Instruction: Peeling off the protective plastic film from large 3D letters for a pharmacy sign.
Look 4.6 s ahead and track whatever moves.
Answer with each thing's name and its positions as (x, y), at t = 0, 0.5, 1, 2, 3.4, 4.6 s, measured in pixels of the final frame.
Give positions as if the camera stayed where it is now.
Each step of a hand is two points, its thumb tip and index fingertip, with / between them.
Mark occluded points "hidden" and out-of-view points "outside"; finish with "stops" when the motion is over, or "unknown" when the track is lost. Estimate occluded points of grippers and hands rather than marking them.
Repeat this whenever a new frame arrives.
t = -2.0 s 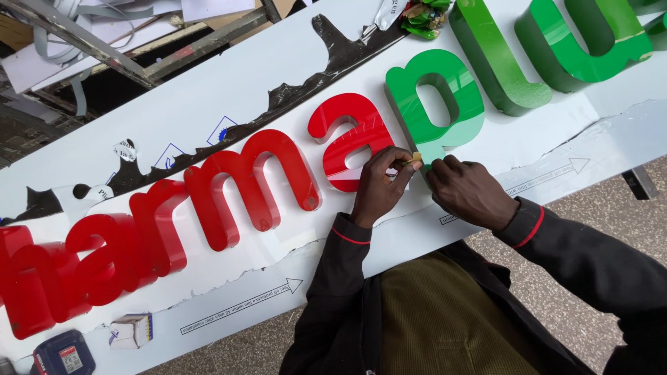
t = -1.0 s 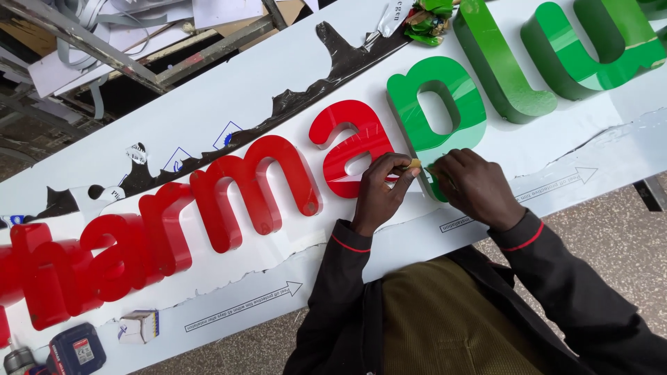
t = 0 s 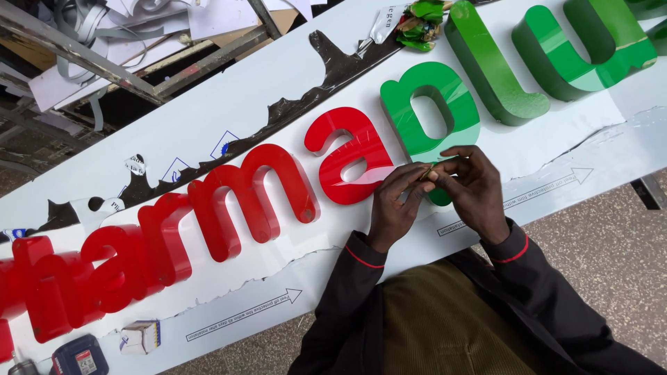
left hand: (429, 181)/(431, 171) (393, 166)/(395, 164) (397, 169)/(396, 165) (406, 176)/(406, 171) (490, 139)/(496, 136) (624, 52)/(624, 50)
right hand: (431, 173)/(440, 154) (432, 185)/(424, 183) (436, 186)/(427, 187) (440, 219)/(436, 217) (419, 28)/(407, 5) (666, 48)/(657, 50)

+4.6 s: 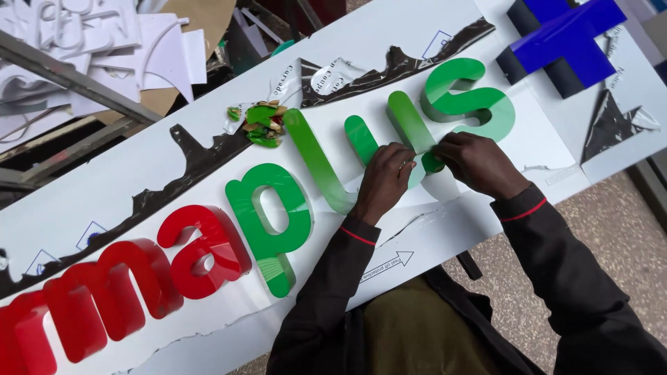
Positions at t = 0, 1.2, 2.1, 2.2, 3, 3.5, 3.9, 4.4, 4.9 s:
left hand: (413, 160)/(415, 156) (426, 168)/(430, 161) (419, 166)/(426, 163) (420, 165)/(427, 162) (437, 144)/(428, 149) (428, 140)/(426, 149) (424, 140)/(423, 145) (427, 137)/(435, 145) (428, 136)/(418, 133)
right hand: (443, 157)/(439, 157) (447, 159)/(442, 160) (438, 164)/(436, 169) (442, 160)/(437, 167) (485, 121)/(475, 123) (488, 122)/(478, 124) (492, 121)/(481, 124) (489, 124)/(478, 127) (486, 123)/(472, 125)

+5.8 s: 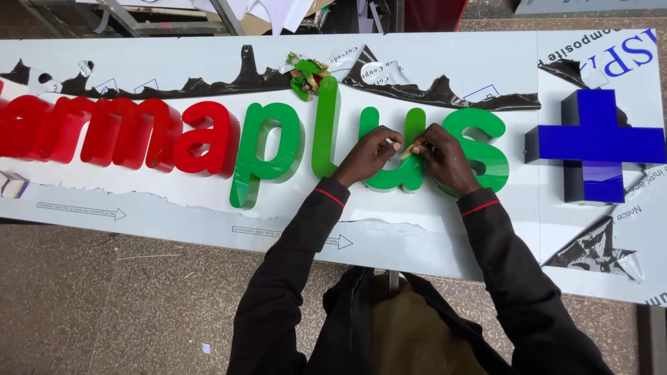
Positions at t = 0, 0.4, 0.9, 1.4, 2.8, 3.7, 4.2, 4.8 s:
short lime-green film strip: (414, 133) (414, 122) (425, 89) (430, 94) (437, 176) (433, 138) (431, 142) (433, 148)
left hand: (396, 145)/(403, 140) (401, 144)/(400, 122) (419, 97)/(419, 95) (424, 102)/(424, 89) (417, 122)/(418, 120) (410, 117)/(411, 120) (413, 119)/(415, 121) (410, 107)/(410, 109)
right hand: (413, 148)/(415, 146) (420, 114)/(424, 114) (436, 82)/(438, 83) (462, 87)/(436, 88) (441, 168)/(442, 155) (440, 131)/(439, 117) (441, 133)/(441, 118) (452, 129)/(435, 125)

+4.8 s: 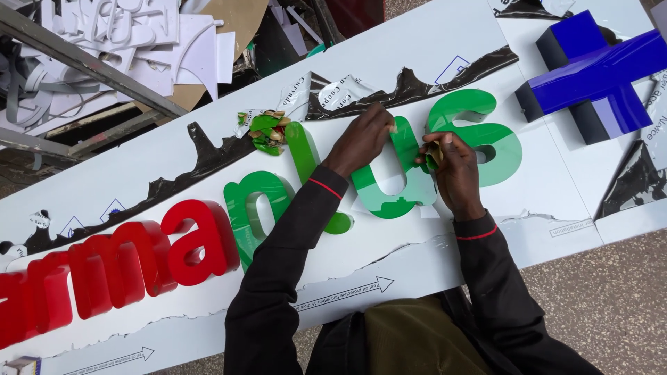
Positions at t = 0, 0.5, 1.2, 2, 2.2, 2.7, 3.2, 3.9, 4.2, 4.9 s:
short lime-green film strip: (431, 157) (432, 159) (432, 159) (430, 160) (428, 159) (428, 159) (428, 159) (429, 159) (429, 160) (419, 149)
left hand: (389, 126)/(390, 127) (392, 128)/(393, 129) (392, 127)/(394, 126) (389, 131)/(392, 127) (385, 127)/(388, 124) (390, 126)/(390, 127) (389, 127)/(390, 125) (387, 128)/(393, 126) (388, 123)/(388, 118) (413, 146)/(413, 144)
right hand: (446, 135)/(425, 136) (445, 136)/(424, 140) (445, 136)/(425, 140) (442, 138)/(424, 140) (441, 140)/(424, 141) (440, 139)/(424, 142) (439, 140)/(423, 142) (440, 140)/(423, 143) (440, 140)/(424, 143) (426, 144)/(426, 124)

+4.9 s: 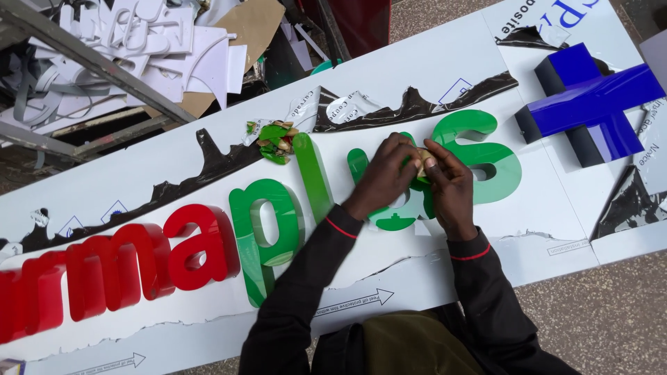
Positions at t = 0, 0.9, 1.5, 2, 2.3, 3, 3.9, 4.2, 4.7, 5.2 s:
left hand: (417, 160)/(417, 159) (327, 232)/(328, 226) (336, 239)/(341, 233) (339, 241)/(336, 225) (340, 239)/(337, 225) (339, 237)/(338, 226) (346, 234)/(349, 238) (347, 238)/(346, 240) (336, 247)/(339, 243) (342, 243)/(332, 237)
right hand: (429, 160)/(429, 141) (360, 227)/(357, 218) (355, 235)/(355, 238) (361, 230)/(362, 238) (362, 232)/(363, 237) (356, 230)/(355, 230) (359, 222)/(356, 221) (359, 218)/(355, 218) (354, 235)/(347, 230) (337, 224)/(335, 228)

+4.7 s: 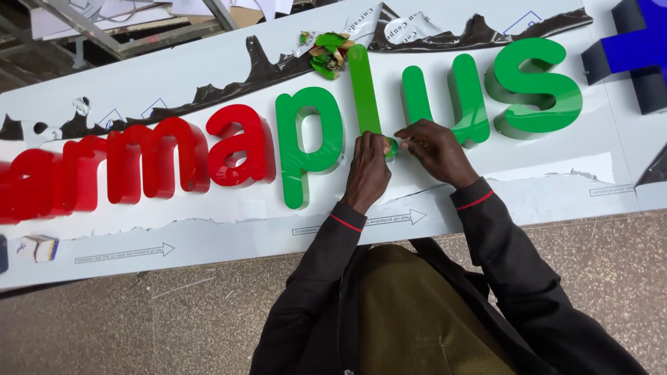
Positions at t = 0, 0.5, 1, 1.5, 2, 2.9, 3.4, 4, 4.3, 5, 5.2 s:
long lime-green film strip: (365, 92) (365, 92) (366, 97) (365, 101) (366, 95) (366, 95) (366, 95) (364, 88) (365, 86) (359, 63) (368, 59)
left hand: (379, 159)/(385, 152) (389, 152)/(381, 142) (367, 130)/(369, 133) (362, 140)/(350, 122) (383, 163)/(369, 148) (389, 160)/(390, 158) (376, 150)/(378, 149) (365, 123)/(366, 108) (371, 120)/(369, 118) (360, 77)/(349, 56) (341, 70)/(328, 45)
right hand: (403, 143)/(397, 137) (386, 134)/(384, 136) (403, 149)/(398, 145) (400, 145)/(401, 152) (394, 148)/(398, 151) (393, 145)/(393, 148) (391, 147)/(383, 142) (378, 120)/(379, 117) (380, 104)/(379, 104) (371, 85)/(364, 79) (369, 58)/(361, 53)

